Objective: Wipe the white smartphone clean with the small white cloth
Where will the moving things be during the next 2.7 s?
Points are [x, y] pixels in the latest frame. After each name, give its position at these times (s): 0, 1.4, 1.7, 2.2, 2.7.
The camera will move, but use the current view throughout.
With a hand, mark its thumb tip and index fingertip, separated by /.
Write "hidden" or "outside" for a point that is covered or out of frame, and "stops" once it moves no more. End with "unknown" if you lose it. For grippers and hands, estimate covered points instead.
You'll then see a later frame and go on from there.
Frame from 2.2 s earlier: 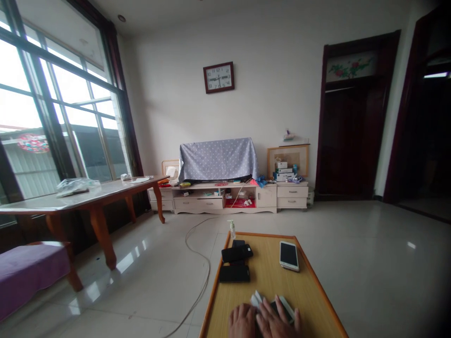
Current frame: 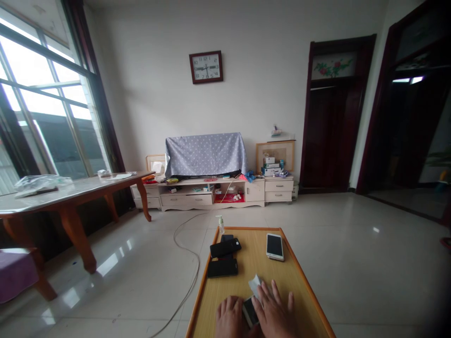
small white cloth: [256, 286] [267, 290] [248, 298] [256, 293] [250, 305]
left hand: [251, 327]/[245, 303] [256, 328]/[246, 304] [247, 318]/[245, 304] [256, 325]/[246, 306] [252, 325]/[247, 307]
right hand: [251, 301]/[253, 287] [265, 310]/[266, 296] [244, 317]/[243, 303] [257, 317]/[256, 298] [252, 326]/[250, 309]

